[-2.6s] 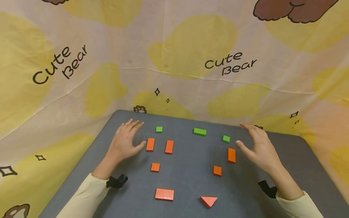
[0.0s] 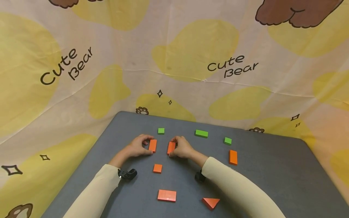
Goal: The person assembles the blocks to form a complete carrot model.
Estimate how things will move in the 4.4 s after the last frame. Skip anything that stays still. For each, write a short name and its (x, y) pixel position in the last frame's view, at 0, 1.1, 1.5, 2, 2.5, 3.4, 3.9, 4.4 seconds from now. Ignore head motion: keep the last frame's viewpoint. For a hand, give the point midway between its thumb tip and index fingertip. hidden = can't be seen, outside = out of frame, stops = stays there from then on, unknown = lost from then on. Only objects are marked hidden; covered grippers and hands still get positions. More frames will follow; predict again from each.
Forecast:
orange rectangular block: (153, 145) (162, 146) (175, 146) (182, 149) stops
orange rectangular block: (171, 148) (191, 150) stops
left hand: (151, 145) (160, 147) (173, 147) (180, 150) stops
right hand: (168, 150) (187, 151) (188, 152) (189, 152) (188, 152) (207, 145) (224, 151) (228, 157)

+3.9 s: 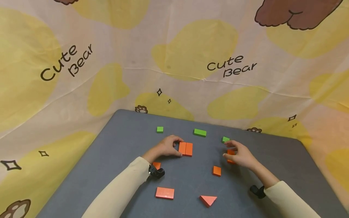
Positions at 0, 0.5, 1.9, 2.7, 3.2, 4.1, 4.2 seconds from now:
orange rectangular block: (231, 156) (231, 155) (198, 149) (195, 150) stops
right hand: (222, 150) (226, 156) (195, 150) (192, 151) (196, 136) (198, 133) (199, 133)

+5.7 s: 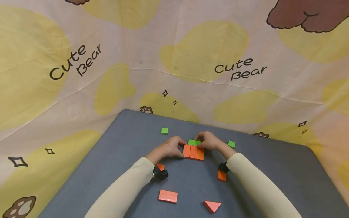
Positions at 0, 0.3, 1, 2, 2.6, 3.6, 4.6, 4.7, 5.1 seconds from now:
small green square block: (232, 144) (232, 144) hidden (231, 144) (227, 143) (205, 139) stops
right hand: (194, 144) (195, 142) (210, 137) (227, 144) (224, 143) (201, 140) (201, 140) (202, 140) (201, 149)

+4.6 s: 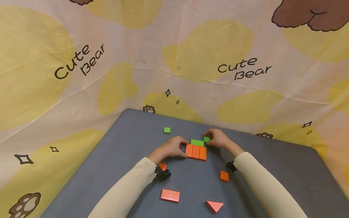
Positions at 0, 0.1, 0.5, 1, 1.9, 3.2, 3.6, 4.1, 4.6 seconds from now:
small green square block: (167, 130) (167, 130) (167, 130) (167, 130) (167, 130) (187, 135) stops
left hand: (186, 151) (186, 151) (186, 149) (174, 133) (164, 130) (184, 134) (186, 136) (186, 136) (182, 137)
right hand: (204, 140) (204, 140) (204, 149) (203, 153) stops

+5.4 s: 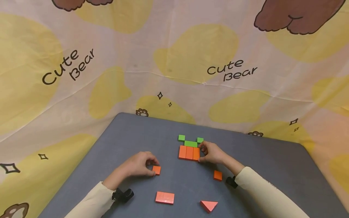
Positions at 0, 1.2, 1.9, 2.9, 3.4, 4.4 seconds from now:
small orange square block: (156, 170) (179, 162) (184, 162) stops
small orange square block: (218, 175) (218, 175) (218, 175) (218, 175) (218, 175) (199, 164)
left hand: (154, 170) (178, 163) stops
right hand: (197, 155) (197, 155) (197, 155) (211, 169) (214, 176) (196, 166)

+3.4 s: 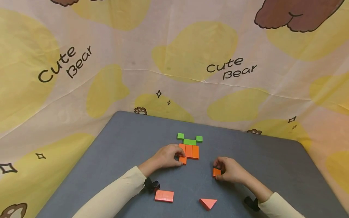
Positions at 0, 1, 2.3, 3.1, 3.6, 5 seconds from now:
small orange square block: (217, 173) (199, 163) (190, 161) stops
wide salmon-orange rectangular block: (164, 196) (164, 196) (164, 196) (164, 196) (164, 196) (186, 168)
left hand: (181, 161) (179, 161) (178, 161) (167, 185) (163, 199) (186, 170)
right hand: (213, 174) (195, 164) (187, 162) (195, 153) stops

